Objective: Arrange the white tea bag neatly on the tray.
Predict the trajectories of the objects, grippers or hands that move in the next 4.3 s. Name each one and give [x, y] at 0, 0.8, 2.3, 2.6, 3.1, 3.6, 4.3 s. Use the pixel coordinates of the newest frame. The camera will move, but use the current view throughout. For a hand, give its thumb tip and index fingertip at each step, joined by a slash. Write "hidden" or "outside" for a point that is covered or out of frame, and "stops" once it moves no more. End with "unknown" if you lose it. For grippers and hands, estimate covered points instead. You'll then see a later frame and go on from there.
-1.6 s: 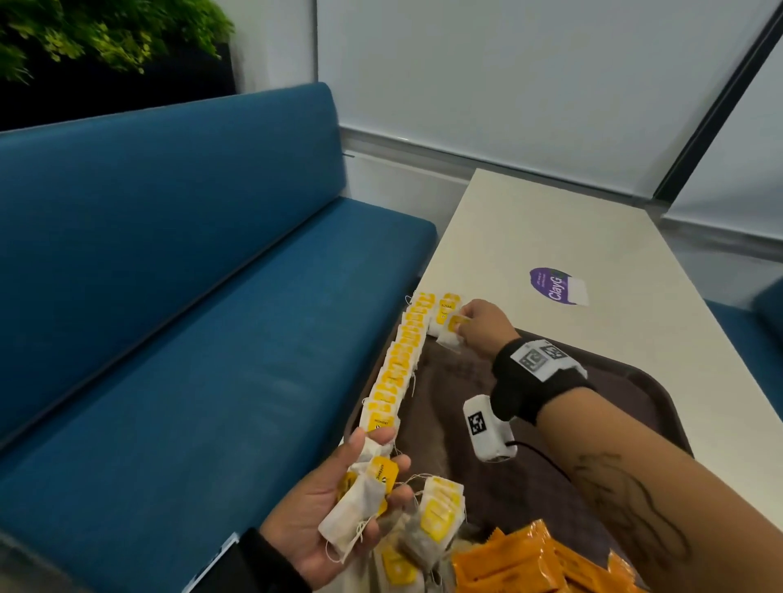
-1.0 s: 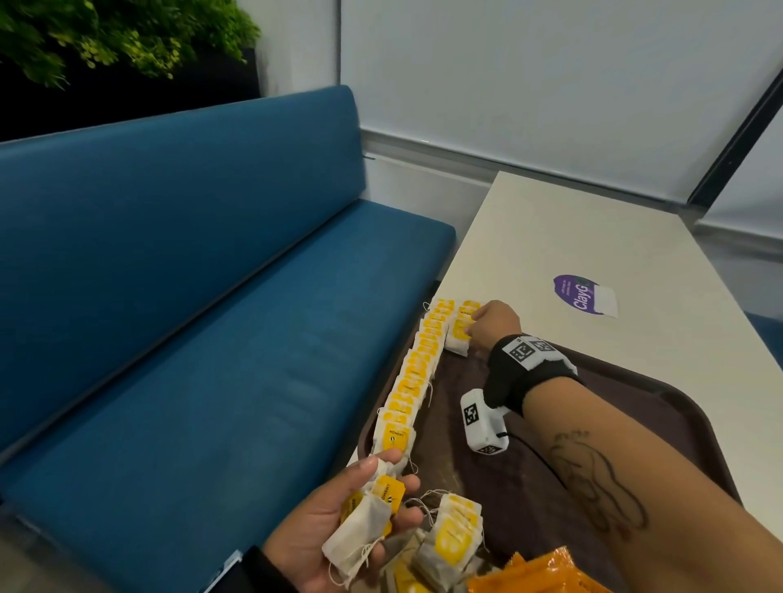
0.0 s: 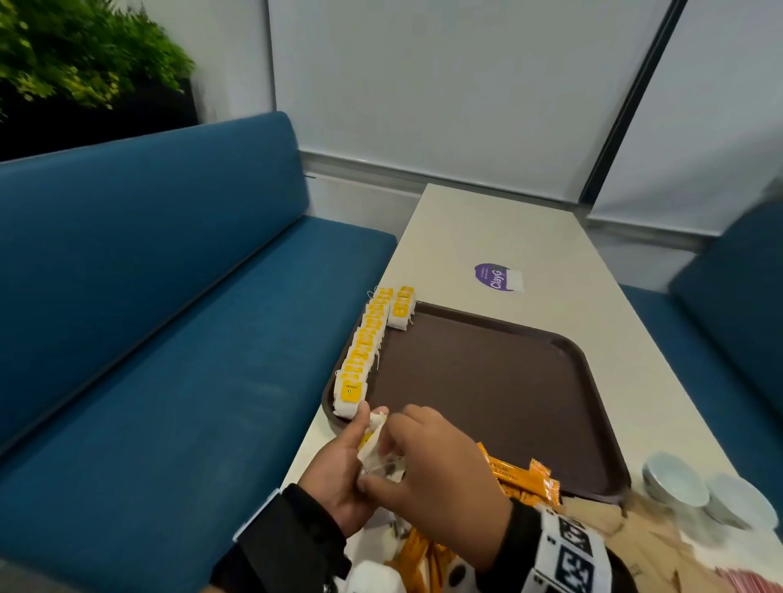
white tea bag with yellow tag: [373, 443] [397, 410] [398, 318] [396, 316] [396, 316] [396, 316] hidden
white tea bag with yellow tag: hidden hidden hidden hidden [380, 444] [374, 458] [398, 325]
small bunch of white tea bags: [371, 447] [368, 476] [340, 443] [349, 434] [369, 436] [367, 445] [335, 427]
left hand: [372, 398]/[401, 401] [380, 417]/[402, 419] [352, 407]/[373, 404] [344, 382]/[378, 387] [356, 385]/[388, 387] [361, 396]/[389, 396] [336, 396]/[370, 410]
right hand: [348, 469]/[368, 447] [404, 385]/[400, 391] [403, 312]/[403, 318] [407, 321]/[406, 317] [370, 454]/[388, 426] [385, 452]/[375, 447] [409, 321]/[409, 319]

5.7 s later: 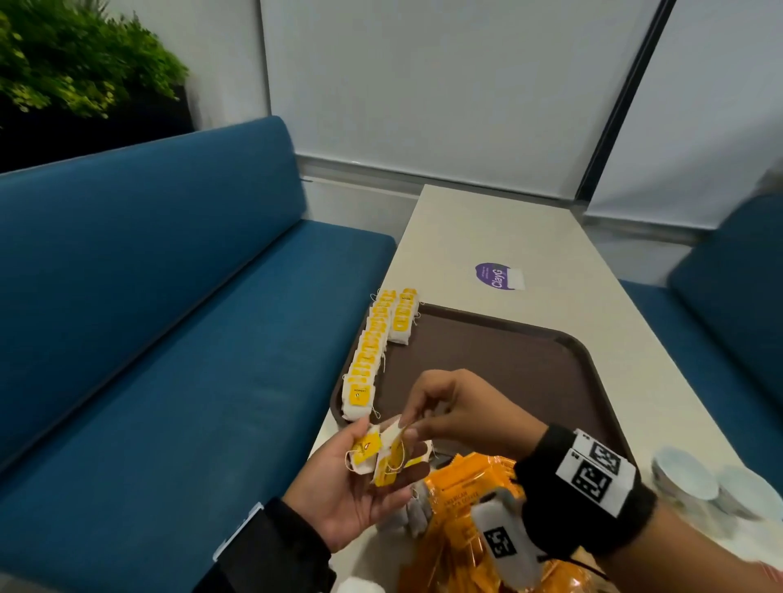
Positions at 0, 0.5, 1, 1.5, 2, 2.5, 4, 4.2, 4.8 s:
white tea bag with yellow tag: [390, 451] [402, 359] [398, 334] [397, 334] [397, 334] [397, 334] hidden hidden hidden
white tea bag with yellow tag: [366, 449] [355, 456] [357, 429] [358, 431] [388, 451] [394, 489] [397, 341] stops
white tea bag with yellow tag: hidden hidden hidden hidden hidden hidden [377, 442] [375, 435] [408, 445]
small bunch of white tea bags: [374, 454] [361, 462] [361, 438] [362, 438] [387, 461] [393, 493] hidden hidden hidden
left hand: [371, 414]/[416, 426] [364, 423]/[396, 422] [362, 403]/[391, 406] [356, 401]/[390, 405] [380, 409]/[417, 431] [400, 437]/[427, 460] [381, 459]/[396, 428] [383, 447]/[393, 418] [409, 452]/[405, 431]
right hand: [402, 435]/[405, 425] [413, 346]/[416, 349] [405, 325]/[404, 326] [409, 324]/[412, 329] [391, 438]/[389, 421] [396, 487]/[385, 464] [400, 335]/[404, 330] [396, 334]/[408, 335] [406, 473]/[394, 433]

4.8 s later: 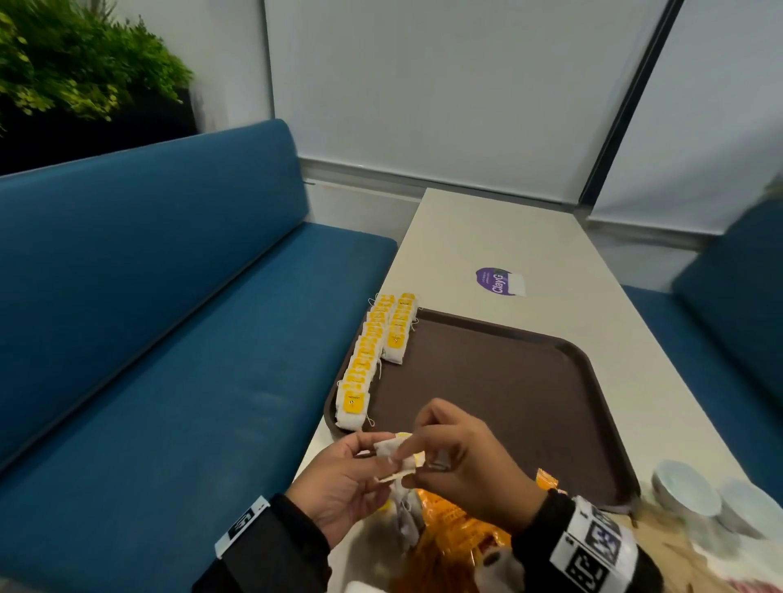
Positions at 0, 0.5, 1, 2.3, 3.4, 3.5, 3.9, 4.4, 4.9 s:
white tea bag with yellow tag: [399, 456] [415, 374] [393, 356] stops
large bunch of white tea bags: [405, 511] [405, 511] [405, 511] [390, 510] [393, 425] [389, 431] [389, 441] stops
left hand: [400, 463]/[398, 440] [368, 443]/[375, 436] [351, 427]/[359, 416] [371, 542]/[375, 441] [428, 456]/[415, 386] [435, 446]/[415, 389] [422, 450]/[426, 420] [429, 449]/[435, 430] [428, 447]/[430, 430]
right hand: [397, 484]/[385, 444] [419, 369]/[424, 372] [399, 353]/[403, 349] [416, 538]/[375, 464] [394, 425]/[379, 390] [396, 436]/[374, 393] [428, 472]/[412, 399] [435, 487]/[443, 453] [436, 478]/[444, 442]

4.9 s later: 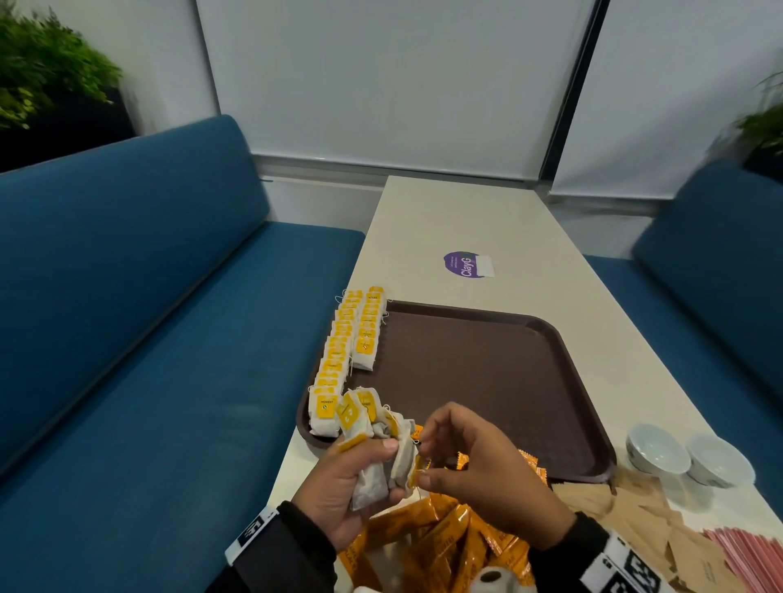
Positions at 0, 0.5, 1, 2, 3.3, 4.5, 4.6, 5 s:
large bunch of white tea bags: [372, 444] [377, 445] [366, 446] [329, 451] [348, 472] [342, 454] [346, 455] [360, 481]
white tea bag with yellow tag: [405, 457] [410, 463] [427, 472] [360, 361] [351, 360] hidden hidden hidden
white tea bag with yellow tag: [352, 417] [361, 417] [348, 422] [319, 439] [342, 451] [354, 368] stops
white tea bag with yellow tag: hidden hidden hidden hidden hidden [344, 427] [349, 427] [360, 437]
left hand: [403, 447]/[404, 428] [408, 458]/[414, 441] [395, 457]/[395, 435] [361, 479]/[366, 446] [384, 495]/[382, 470] [365, 471]/[370, 446] [374, 469]/[372, 449] [386, 488]/[385, 464]
right hand: [414, 478]/[418, 440] [424, 485]/[406, 489] [437, 475]/[445, 468] [367, 360]/[366, 349] [337, 444]/[322, 438] [348, 345]/[365, 351] [340, 366]/[360, 374] [359, 432]/[371, 430]

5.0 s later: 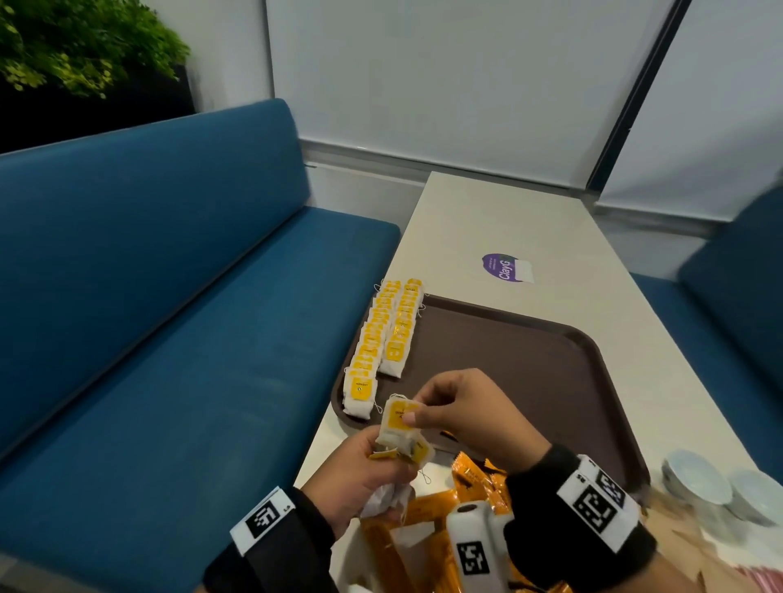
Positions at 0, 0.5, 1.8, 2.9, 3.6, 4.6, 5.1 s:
large bunch of white tea bags: [395, 462] [370, 470] [389, 469] [374, 454] [364, 449] [378, 469] [356, 462]
white tea bag with yellow tag: [399, 421] [405, 357] [390, 361] [390, 361] hidden hidden hidden
white tea bag with yellow tag: hidden [384, 446] [405, 443] [410, 399] [394, 367] [389, 366] hidden
white tea bag with yellow tag: hidden hidden hidden [386, 423] [382, 423] [397, 436] [405, 372]
left hand: [419, 473]/[419, 451] [391, 471]/[391, 455] [412, 467]/[412, 450] [393, 448]/[398, 429] [394, 447]/[395, 428] [411, 462]/[413, 435] [379, 434]/[382, 418]
right hand: [399, 415]/[409, 416] [411, 353]/[419, 351] [407, 400]/[412, 405] [425, 385]/[426, 387] [377, 350]/[398, 356] [401, 449]/[412, 434] [412, 354]/[412, 362]

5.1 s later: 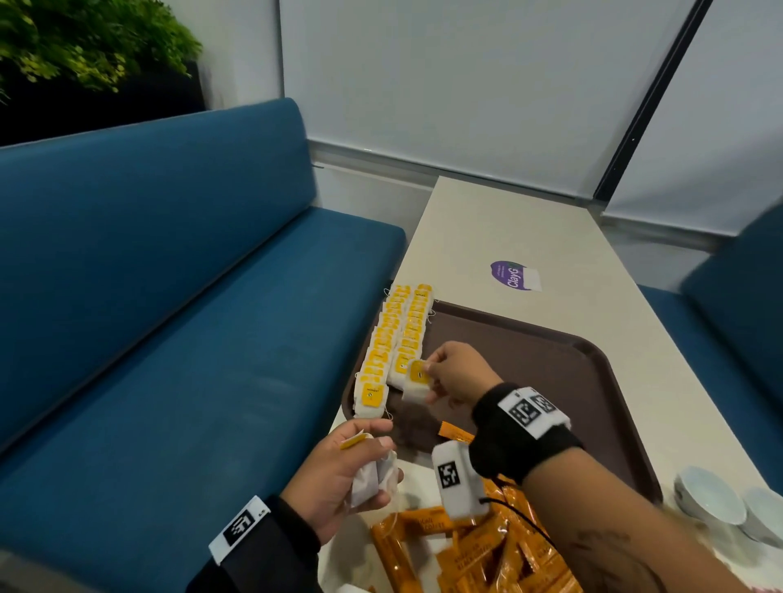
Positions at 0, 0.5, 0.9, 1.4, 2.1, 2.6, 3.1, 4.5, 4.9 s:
large bunch of white tea bags: [371, 471] [368, 464] [387, 455] [401, 524] [410, 514] [396, 484] [382, 466] [392, 481] [373, 468]
white tea bag with yellow tag: hidden hidden hidden [406, 502] [416, 509] [430, 386] [400, 385] stops
white tea bag with yellow tag: hidden hidden hidden hidden hidden [395, 466] [382, 446] [402, 454] [403, 428]
left hand: [394, 443]/[397, 426] [392, 443]/[395, 422] [403, 420]/[411, 409] [449, 532]/[442, 472] [453, 558]/[443, 499] [417, 499]/[418, 472] [401, 450]/[406, 445] [397, 449]/[399, 460] [390, 442]/[393, 446]
right hand: [425, 362]/[426, 370] [407, 366]/[407, 371] [406, 400]/[412, 398] [406, 489]/[398, 483] [411, 487]/[419, 495] [440, 364]/[445, 375] [392, 362]/[402, 360] [437, 462]/[409, 444] [406, 417]/[411, 423]

